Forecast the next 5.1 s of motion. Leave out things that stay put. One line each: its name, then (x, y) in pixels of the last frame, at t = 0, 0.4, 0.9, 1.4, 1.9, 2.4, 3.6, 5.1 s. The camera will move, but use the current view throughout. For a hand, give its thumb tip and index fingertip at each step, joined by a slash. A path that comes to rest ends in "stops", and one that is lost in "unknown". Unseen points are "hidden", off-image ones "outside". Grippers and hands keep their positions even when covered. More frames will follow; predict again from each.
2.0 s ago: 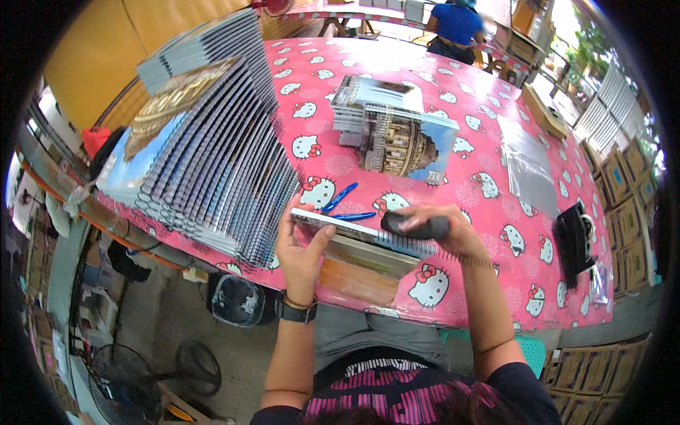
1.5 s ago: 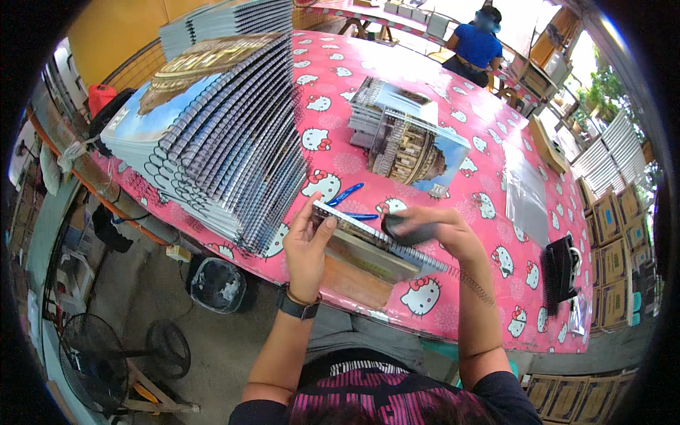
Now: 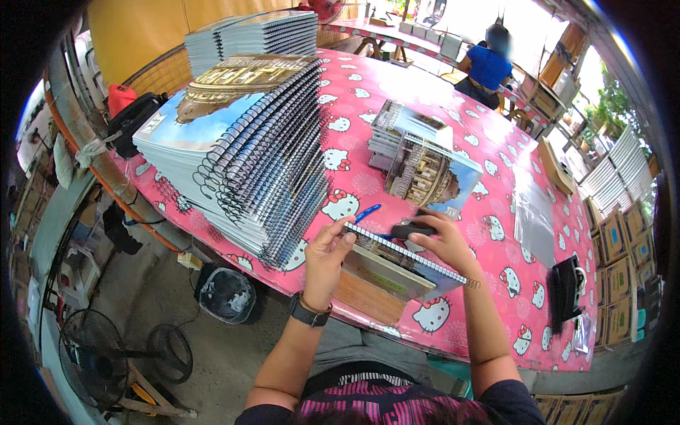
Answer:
notebook with domed building cover: (402, 263) (434, 273) (431, 278) (477, 224) (212, 101) (218, 96) (232, 82) (232, 82)
notebook with domed building cover: (432, 176) (432, 176) (432, 176) (432, 176) (432, 176) (432, 176) (420, 232) (366, 262)
black curved rubber pad: (412, 227) (439, 243) stops
black spiral binding coil: (410, 254) (458, 271) (435, 270) (452, 191) (259, 118) (259, 116) hidden hidden
left hand: (353, 236)/(350, 216) (435, 266)/(440, 251) (436, 277)/(428, 260) (362, 201)/(335, 137) (133, 119)/(143, 115) (132, 118)/(150, 105) (377, 216)/(364, 185) (310, 218)/(318, 206)
right hand: (413, 241)/(415, 222) (449, 280)/(461, 246) (450, 277)/(462, 250) (536, 215)/(576, 178) (300, 53)/(300, 49) (300, 46)/(295, 50) (492, 230)/(512, 209) (538, 292)/(544, 288)

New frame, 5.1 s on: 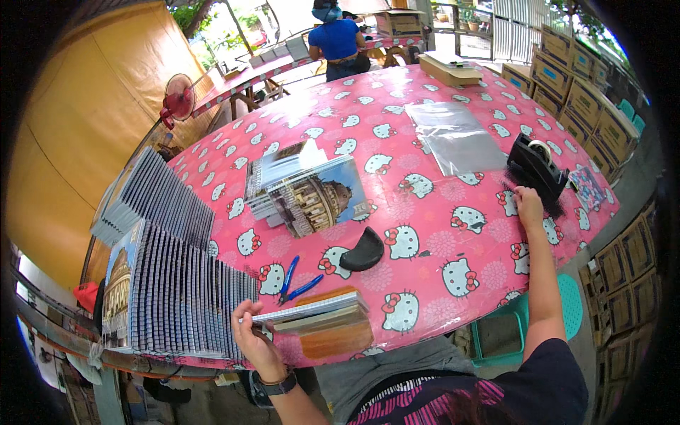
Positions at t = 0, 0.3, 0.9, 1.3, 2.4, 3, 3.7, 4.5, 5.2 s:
notebook with domed building cover: (310, 312) (301, 308) (303, 310) (303, 310) (302, 313) (297, 311) (288, 315) (294, 311) (298, 310)
black curved rubber pad: (363, 252) (363, 252) (363, 252) (363, 252) (363, 252) (363, 252) (362, 254) (414, 214) (401, 214)
black spiral binding coil: hidden (522, 179) (384, 288) (381, 279) (376, 294) (372, 295) (394, 291) (406, 286) (404, 285)
left hand: (242, 315)/(243, 300) (358, 310)/(302, 284) (353, 294)/(342, 280) (340, 308)/(334, 296) (340, 310)/(340, 309) (355, 308)/(347, 297) (362, 302)/(352, 292) (358, 300)/(356, 297) (358, 301)/(351, 294)
right hand: (514, 195)/(517, 188) (521, 180)/(520, 166) (372, 293)/(358, 280) (372, 290)/(363, 280) (381, 302)/(359, 298) (366, 298)/(340, 277) (363, 273)/(364, 239) (407, 228)/(423, 202) (401, 227)/(401, 207)

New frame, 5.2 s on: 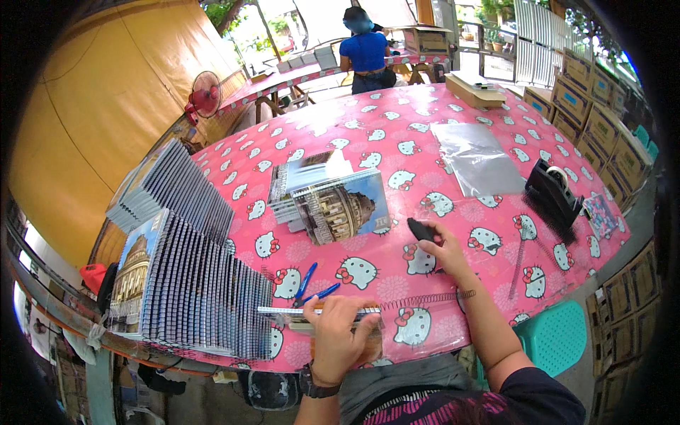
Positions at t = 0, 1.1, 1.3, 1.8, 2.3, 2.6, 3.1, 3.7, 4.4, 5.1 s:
notebook with domed building cover: (319, 314) (329, 317) (330, 317) (331, 315) (332, 316) (331, 316) (331, 313) (345, 311) (355, 308) (365, 319)
black curved rubber pad: (422, 231) (396, 285) (390, 286) (375, 278) (362, 288) (346, 291) (338, 293) (339, 271) (320, 279) (383, 256)
black spiral binding coil: (421, 300) (435, 298) (431, 295) (406, 297) (402, 301) (393, 299) (376, 300) (375, 289) (373, 288) (380, 294)
left hand: (376, 311)/(369, 304) (365, 316)/(347, 308) (368, 318)/(347, 311) (344, 314)/(320, 299) (346, 318)/(300, 284) (347, 316)/(291, 279) (300, 310)/(269, 292) (298, 306)/(285, 288) (295, 304)/(287, 288) (368, 316)/(359, 306)
right hand: (420, 244)/(422, 224) (405, 289)/(382, 286) (403, 286)/(382, 285) (389, 279)/(369, 279) (373, 292)/(354, 296) (353, 295)/(342, 287) (355, 290)/(332, 287) (339, 270)/(332, 274) (326, 279)/(319, 279) (371, 324)/(358, 299)

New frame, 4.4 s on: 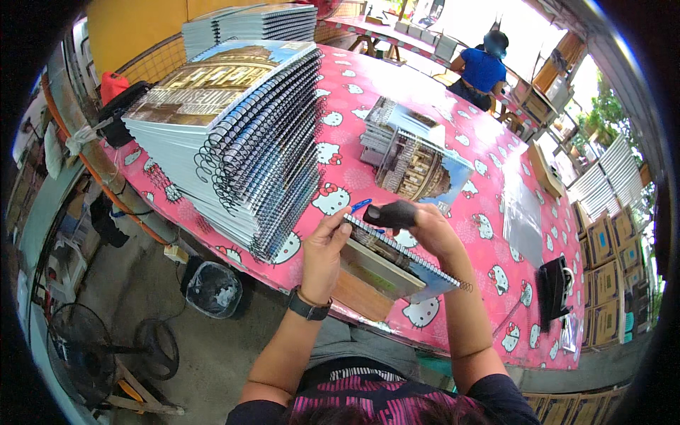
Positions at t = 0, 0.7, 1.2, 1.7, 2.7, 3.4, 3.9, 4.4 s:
notebook with domed building cover: (399, 261) (432, 275) (425, 274) (389, 54) (224, 65) stops
notebook with domed building cover: (424, 172) (424, 172) (424, 172) (424, 172) (424, 172) (418, 135) (390, 262) (330, 244)
black curved rubber pad: (390, 216) (429, 233) stops
black spiral binding coil: (409, 254) (432, 262) (427, 257) (370, 207) (244, 109) hidden hidden hidden
left hand: (347, 224)/(345, 204) (435, 274)/(437, 260) (436, 270)/(434, 249) (240, 230)/(197, 172) (89, 135)/(94, 123) (347, 251)/(308, 203) (374, 242)/(365, 219) (301, 222)/(298, 211)
right hand: (399, 219)/(382, 215) (449, 281)/(459, 253) (453, 270)/(461, 243) (550, 33)/(531, 9) (336, 62)/(331, 59) (448, 152)/(449, 137) (428, 297)/(433, 283) (429, 290)/(437, 275)

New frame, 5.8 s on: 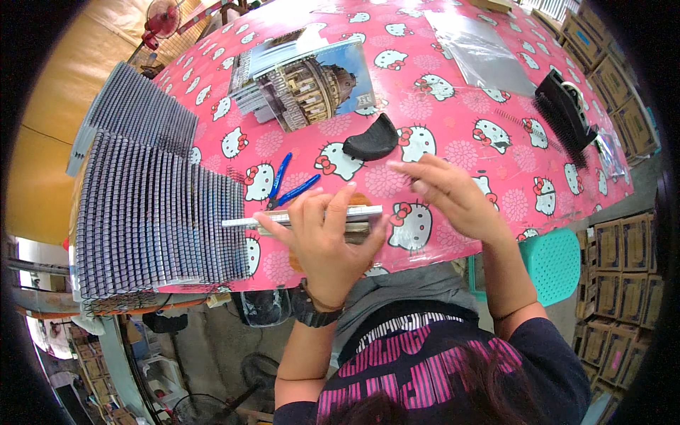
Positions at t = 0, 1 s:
black spiral binding coil: (416, 178) (406, 200)
left hand: (384, 221)/(351, 187) (368, 223)/(364, 211)
right hand: (416, 187)/(397, 170) (397, 212)/(390, 207)

